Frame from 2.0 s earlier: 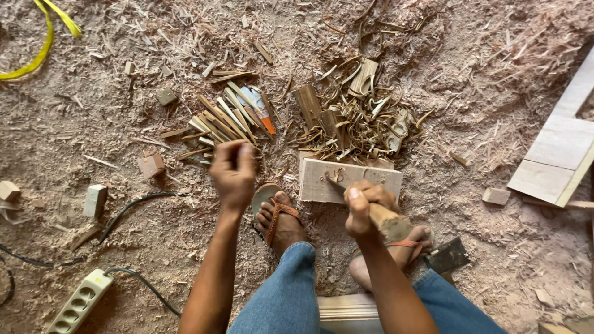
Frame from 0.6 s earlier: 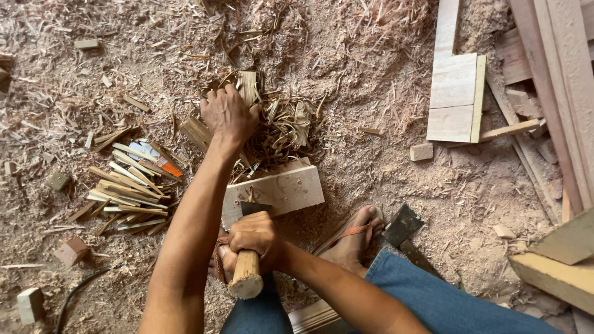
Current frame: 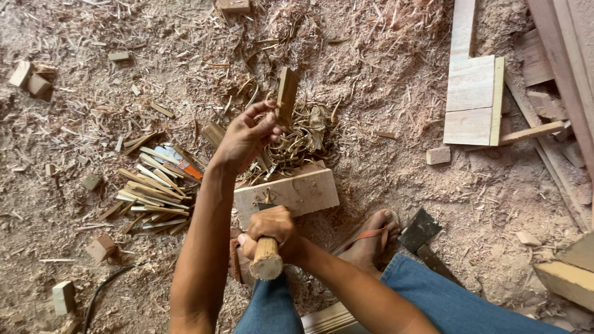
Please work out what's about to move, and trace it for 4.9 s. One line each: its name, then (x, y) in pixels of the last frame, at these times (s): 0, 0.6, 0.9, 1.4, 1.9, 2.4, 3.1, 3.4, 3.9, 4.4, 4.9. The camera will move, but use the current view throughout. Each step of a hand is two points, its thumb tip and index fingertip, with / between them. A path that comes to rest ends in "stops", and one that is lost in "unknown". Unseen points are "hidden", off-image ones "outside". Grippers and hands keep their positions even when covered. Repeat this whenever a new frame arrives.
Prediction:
wooden-handled knife: (266, 244) (280, 233) (289, 221) (324, 197) (337, 206) (329, 214) (281, 268) (275, 285) (262, 268) (282, 210) (289, 199)
flat bamboo piece: (287, 96) (276, 127) (263, 140) (227, 174) (255, 201) (264, 205) hidden hidden hidden hidden (245, 204)
left hand: (274, 118)/(277, 106) (286, 150)/(249, 102) (280, 162)/(269, 136) (252, 193)/(212, 154) (279, 220)/(267, 199) (280, 219)/(271, 193) (273, 215)/(274, 196) (266, 216)/(261, 197) (271, 212)/(268, 188) (275, 215)/(272, 186) (260, 213)/(249, 203)
right hand: (242, 242)/(260, 243) (253, 224)/(268, 227) (261, 213)/(273, 220) (305, 177)/(312, 191) (331, 191)/(339, 196) (311, 203)/(322, 209) (252, 258)/(260, 264) (256, 267)/(258, 273) (239, 252)/(248, 260) (267, 221)/(275, 229) (266, 191)/(274, 200)

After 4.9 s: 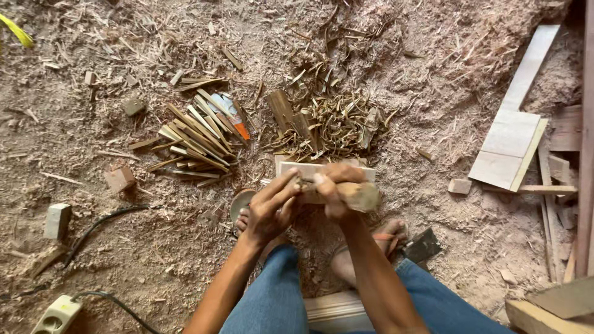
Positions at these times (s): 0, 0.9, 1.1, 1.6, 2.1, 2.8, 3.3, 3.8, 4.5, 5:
wooden-handled knife: (343, 191) (391, 215) (387, 213) (410, 272) (390, 264) (358, 200) (311, 168) (328, 162) (399, 222) (390, 218)
flat bamboo piece: (300, 184) (311, 192) (310, 191) hidden hidden (291, 176) (275, 175) (266, 177) (315, 188) (316, 193)
split bamboo stick: hidden hidden hidden hidden hidden hidden hidden (289, 153) (277, 147) (277, 147)
left hand: (298, 195)/(297, 183) (314, 201)/(306, 178) (316, 201)/(308, 175) (316, 198)/(324, 184) (323, 200)/(329, 186) (291, 181)/(286, 161) (260, 172)/(256, 163) (252, 173)/(246, 161) (316, 194)/(314, 175) (315, 198)/(320, 180)
right hand: (322, 177)/(327, 187) (370, 197)/(378, 207) (367, 200)/(376, 210) (363, 259)/(377, 267) (376, 253)/(384, 264) (325, 183)/(328, 190) (296, 177)/(297, 169) (316, 157)/(319, 154) (381, 206)/(387, 220) (369, 202)/(377, 217)

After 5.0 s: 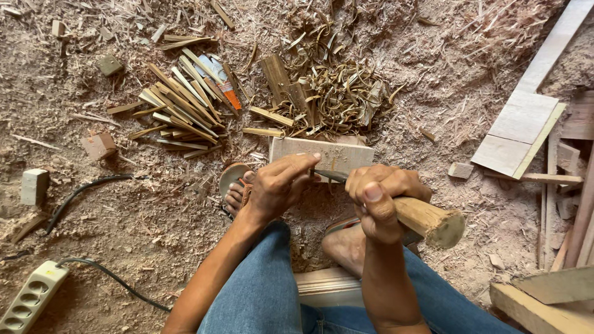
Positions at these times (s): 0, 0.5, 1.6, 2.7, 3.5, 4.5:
wooden-handled knife: (394, 204) (383, 220) (395, 214) (433, 171) (448, 190) (357, 212)
flat bamboo piece: (313, 170) hidden hidden (329, 146) (315, 106) (305, 158)
thin bamboo sliver: hidden hidden hidden (316, 163) (307, 122) (307, 122)
left hand: (311, 175)/(318, 156) (315, 179)/(318, 165) (324, 163)/(334, 152) (315, 144)/(317, 131) (293, 109)/(295, 99) (303, 178)/(303, 177)
right hand: (372, 185)/(380, 202) (357, 197)/(364, 218) (367, 180)/(376, 194) (449, 149)/(436, 165) (450, 165)/(441, 184) (333, 207)/(342, 213)

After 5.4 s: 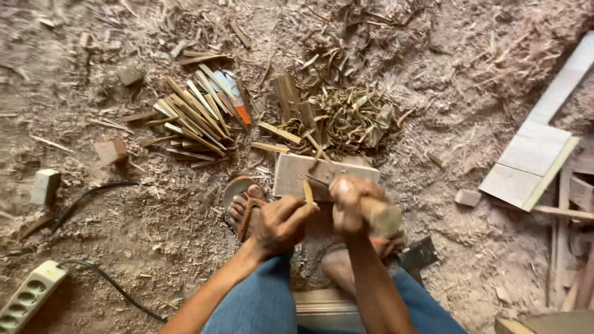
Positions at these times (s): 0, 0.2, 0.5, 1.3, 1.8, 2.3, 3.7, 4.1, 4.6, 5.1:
wooden-handled knife: (360, 204) (359, 255) (348, 238) (341, 225) (353, 217) (336, 205) (337, 219) (346, 226) (350, 229) (362, 209)
flat bamboo piece: (308, 193) (306, 185) (302, 192) (306, 196) (304, 187) (304, 182) hidden (215, 142) hidden hidden
split bamboo stick: (279, 132) (279, 132) (279, 132) (279, 132) (279, 132) (279, 132) (279, 132) (279, 132) (279, 132) (298, 132)
left hand: (306, 207)/(310, 204) (305, 212)/(306, 208) (305, 214)/(307, 207) (303, 211)/(305, 205) (310, 207)/(305, 201) (303, 205)/(305, 197) (307, 188)/(310, 179) (214, 144)/(233, 148) (270, 150)/(270, 143) (273, 140)/(279, 130)
right hand: (341, 222)/(348, 229) (326, 241)/(335, 247) (326, 234)/(335, 241) (330, 208)/(336, 209) (333, 211)/(338, 218) (323, 189)/(326, 197) (321, 209)/(324, 215) (332, 210)/(335, 218) (338, 209)/(341, 217) (343, 190)/(343, 202)

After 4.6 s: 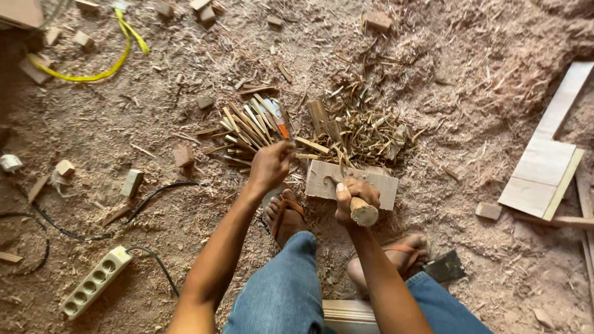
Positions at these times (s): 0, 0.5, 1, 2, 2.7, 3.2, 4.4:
wooden-handled knife: (354, 204) (363, 184) (390, 163) (370, 191) (369, 165) (358, 195) (340, 188)
split bamboo stick: (312, 145) (315, 139) (323, 164) (321, 170) stops
left hand: (293, 156)/(294, 152) (296, 143)/(301, 136) (327, 174)/(319, 165) (323, 177)/(317, 181) (318, 181)/(321, 178) (322, 182)/(319, 180) (320, 188)/(319, 181)
right hand: (344, 185)/(347, 194) (347, 168)/(347, 179) (380, 149)/(381, 161) (343, 184)/(349, 191) (356, 158)/(358, 166) (338, 170)/(343, 181) (331, 189)/(336, 196)

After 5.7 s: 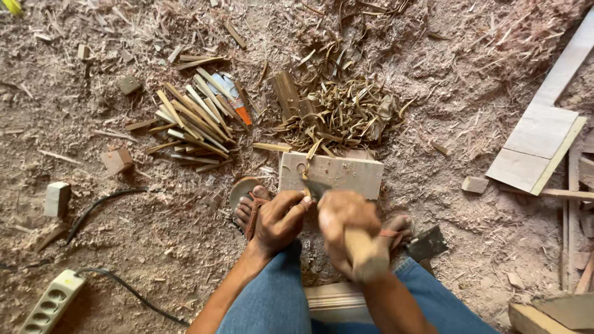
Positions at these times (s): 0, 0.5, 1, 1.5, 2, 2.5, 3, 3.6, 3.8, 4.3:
wooden-handled knife: (349, 232) (355, 238) (364, 193) (366, 234) (358, 259) (336, 214) (357, 254) (372, 186) (376, 183) (356, 209)
split bamboo stick: (306, 186) (304, 179) (307, 184) (307, 188) (305, 180) (304, 192) (304, 189) (282, 177) (278, 174) hidden
left hand: (304, 203)/(308, 196) (304, 203)/(307, 196) (311, 205)/(307, 206) (308, 200)/(307, 197) (306, 204)/(302, 204) (307, 204)/(298, 211) (303, 208)/(304, 206) (261, 178)/(254, 175) (254, 175)/(251, 173) (208, 143)/(207, 141)
right hand: (335, 208)/(341, 213) (336, 221)/(340, 228) (335, 206)/(336, 212) (345, 220)/(346, 227) (332, 231)/(338, 234) (319, 203)/(325, 209) (329, 221)/(339, 233) (363, 167)/(366, 181) (368, 165)/(371, 180) (341, 186)/(347, 199)

